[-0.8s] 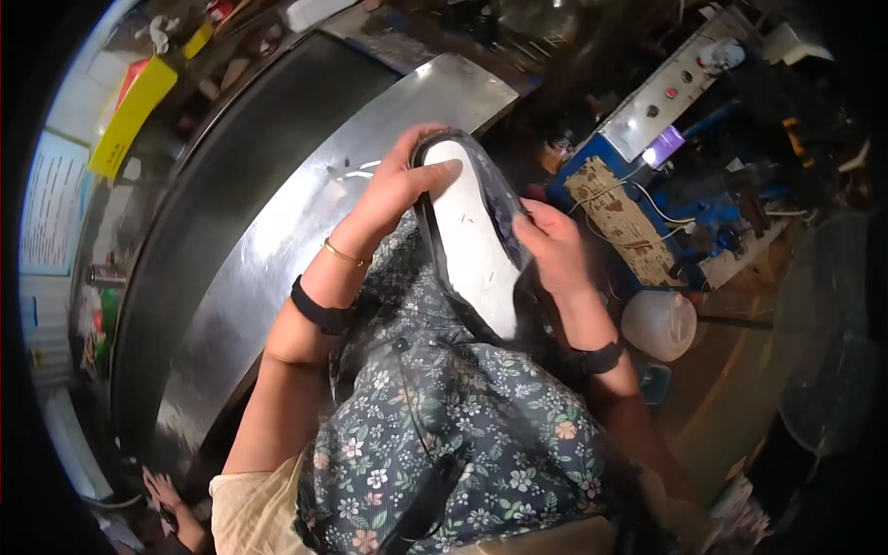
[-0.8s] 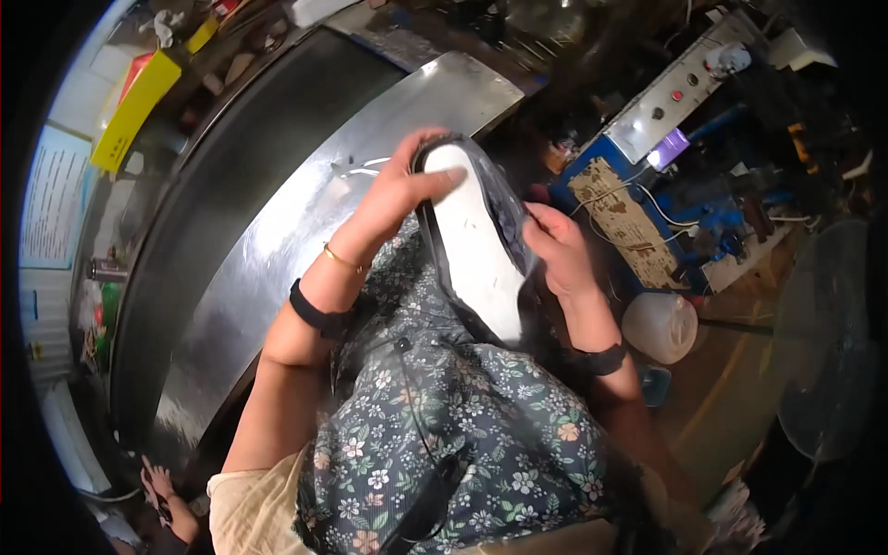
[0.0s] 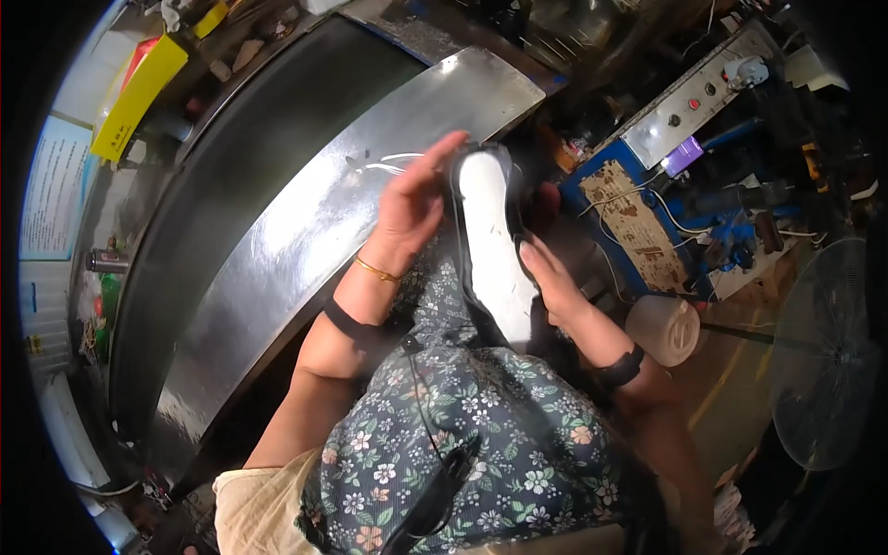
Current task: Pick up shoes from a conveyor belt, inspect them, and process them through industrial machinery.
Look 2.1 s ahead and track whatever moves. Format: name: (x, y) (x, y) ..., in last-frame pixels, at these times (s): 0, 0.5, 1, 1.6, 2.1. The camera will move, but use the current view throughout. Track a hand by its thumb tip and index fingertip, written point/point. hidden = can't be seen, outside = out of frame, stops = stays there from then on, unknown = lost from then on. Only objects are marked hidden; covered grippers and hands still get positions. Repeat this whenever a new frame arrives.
black shoe with white insole: (494, 247) (453, 244) (473, 246) (470, 256) (484, 261)
left hand: (439, 164)/(466, 144) (431, 220)/(421, 192) (447, 183)/(451, 180) (449, 136)/(495, 151) (491, 183)/(503, 162)
right hand: (520, 246)/(501, 230) (465, 249)/(483, 217) (475, 264)/(502, 216) (519, 232)/(517, 211) (498, 171)/(487, 165)

